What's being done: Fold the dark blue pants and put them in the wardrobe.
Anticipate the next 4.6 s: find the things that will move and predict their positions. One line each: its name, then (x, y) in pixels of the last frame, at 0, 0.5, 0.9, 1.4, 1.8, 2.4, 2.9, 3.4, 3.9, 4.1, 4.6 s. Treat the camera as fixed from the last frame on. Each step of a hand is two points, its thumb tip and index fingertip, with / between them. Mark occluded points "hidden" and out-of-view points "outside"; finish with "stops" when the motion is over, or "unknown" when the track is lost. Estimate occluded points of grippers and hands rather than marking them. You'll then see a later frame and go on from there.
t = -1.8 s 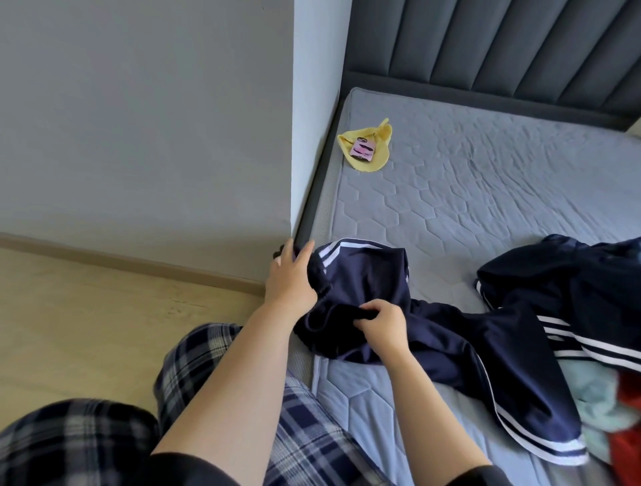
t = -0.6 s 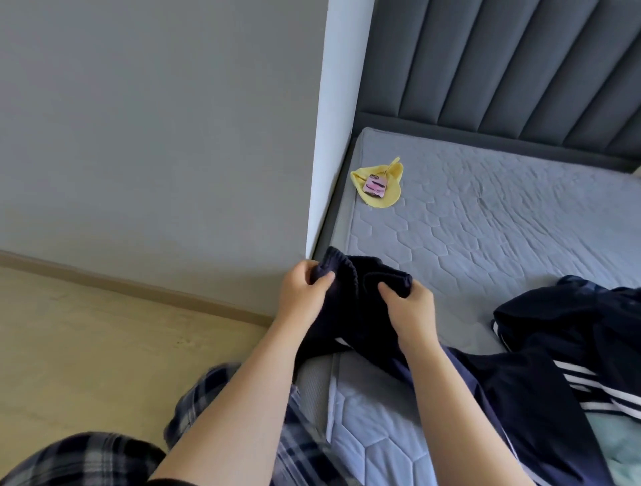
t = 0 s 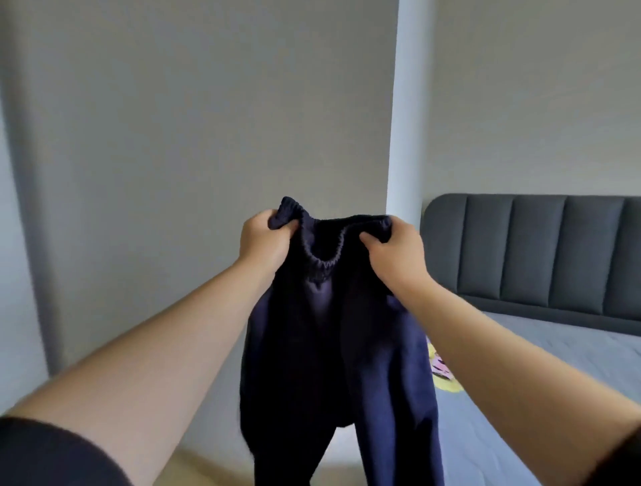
dark blue pants with white side stripes: (340, 371) (354, 322) (353, 275) (324, 308) (357, 288) (450, 96) (499, 185) (561, 239) outside outside outside
left hand: (294, 222)/(289, 232) (249, 165)/(252, 166) (269, 108)/(281, 107) (309, 176)/(320, 154) (331, 143)/(322, 145) outside (507, 3)/outside (537, 115)/(538, 103) (514, 484)/(515, 467) outside outside
right hand: (365, 231)/(365, 232) (408, 159)/(411, 163) (437, 87)/(412, 92) (332, 188)/(314, 187) (358, 120)/(360, 119) outside (588, 13)/(596, 14) (617, 122)/(631, 109) outside outside outside

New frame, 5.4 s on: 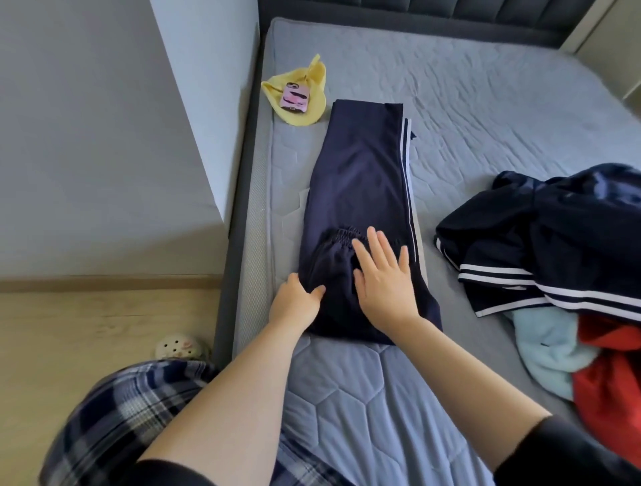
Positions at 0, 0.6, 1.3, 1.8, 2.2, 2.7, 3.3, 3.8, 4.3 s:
dark blue pants with white side stripes: (363, 215) (361, 225) (363, 244) (366, 254) (364, 226) (367, 230) (321, 250) (318, 253) (308, 256)
left hand: (322, 284)/(303, 280) (329, 296)/(338, 253) (311, 331)/(327, 339) (314, 255)/(307, 245) (326, 284)/(297, 267) (313, 291)/(299, 270) (216, 266)/(200, 245) (253, 254)/(239, 259) (240, 271)/(211, 280)
right hand: (355, 272)/(357, 245) (374, 340)/(360, 288) (403, 332)/(392, 336) (408, 263)/(402, 258) (357, 272)/(357, 243) (350, 319)/(357, 271) (344, 275)/(358, 265) (326, 283)/(327, 278) (313, 299)/(313, 292)

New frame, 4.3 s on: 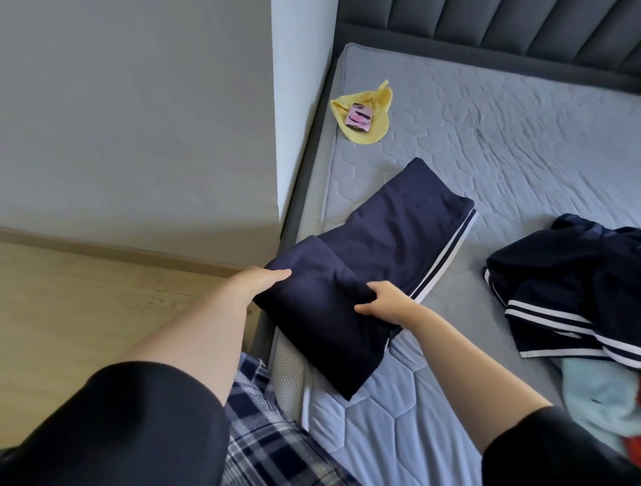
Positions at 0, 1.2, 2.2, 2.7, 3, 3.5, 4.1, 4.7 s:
dark blue pants with white side stripes: (356, 266) (360, 269) (359, 266) (353, 273) (358, 272) (344, 282) (353, 298) (374, 295)
left hand: (292, 269)/(262, 273) (247, 232)/(266, 247) (313, 275)/(301, 284) (318, 282)/(304, 283) (315, 285)/(302, 286) (260, 265)/(290, 276) (322, 267)/(300, 275) (335, 264)/(312, 259)
right hand: (355, 308)/(355, 301) (320, 320)/(325, 295) (345, 279)/(347, 285) (359, 277)/(371, 255) (317, 338)/(345, 284) (345, 302)/(343, 296) (386, 277)/(388, 282) (386, 251)/(378, 228)

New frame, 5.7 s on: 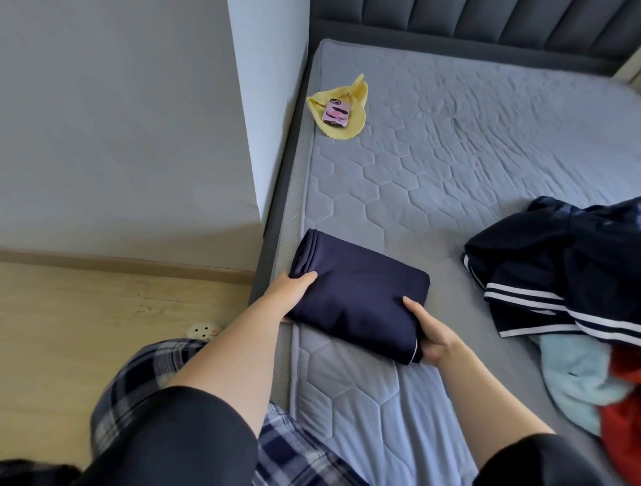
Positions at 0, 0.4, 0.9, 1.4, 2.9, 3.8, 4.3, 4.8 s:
dark blue pants with white side stripes: (359, 295) (345, 277) (185, 240) outside hidden hidden hidden hidden
left hand: (314, 271)/(298, 276) (290, 258)/(282, 270) (127, 243)/(142, 244) outside unknown
right hand: (394, 300)/(383, 311) (380, 281)/(368, 287) (253, 227)/(255, 234) outside unknown

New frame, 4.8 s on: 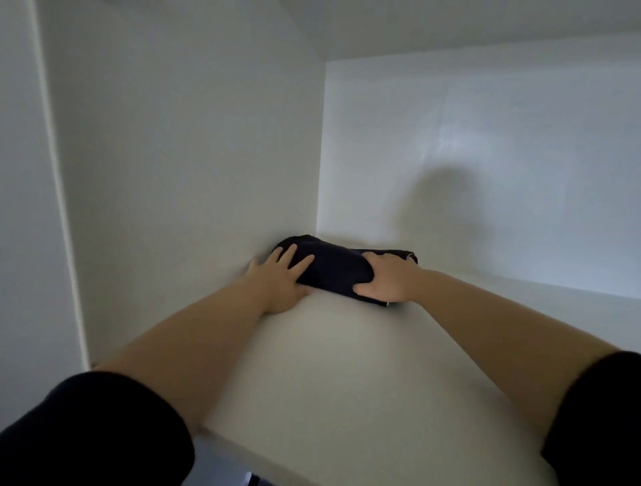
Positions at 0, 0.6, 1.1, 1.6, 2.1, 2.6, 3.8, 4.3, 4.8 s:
dark blue pants with white side stripes: (340, 268) (341, 251) (342, 252) outside outside hidden hidden hidden hidden
left hand: (311, 283)/(311, 252) (303, 282)/(299, 270) (313, 287)/(312, 251) (513, 472)/(516, 318) unknown
right hand: (352, 285)/(359, 263) (356, 266)/(363, 243) (358, 287)/(357, 253) outside unknown

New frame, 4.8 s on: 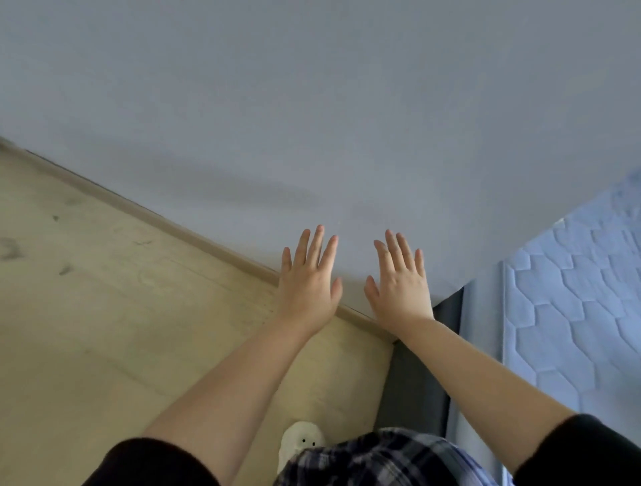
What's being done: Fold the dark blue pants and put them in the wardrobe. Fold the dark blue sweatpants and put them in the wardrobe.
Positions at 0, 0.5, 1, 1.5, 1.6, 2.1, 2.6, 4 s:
dark blue sweatpants with white side stripes: outside outside outside outside outside (573, 457) (520, 413) (478, 416)
left hand: (337, 275)/(330, 233) (514, 365)/(513, 314) outside/(571, 444) (549, 485)/(547, 439) (552, 482)/(544, 438) (524, 427)/(509, 429) (527, 403)/(541, 407) (534, 445)/(472, 416)
right hand: (369, 272)/(378, 238) (559, 372)/(579, 330) outside outside outside (580, 446)/(604, 417) outside (600, 467)/(572, 426)

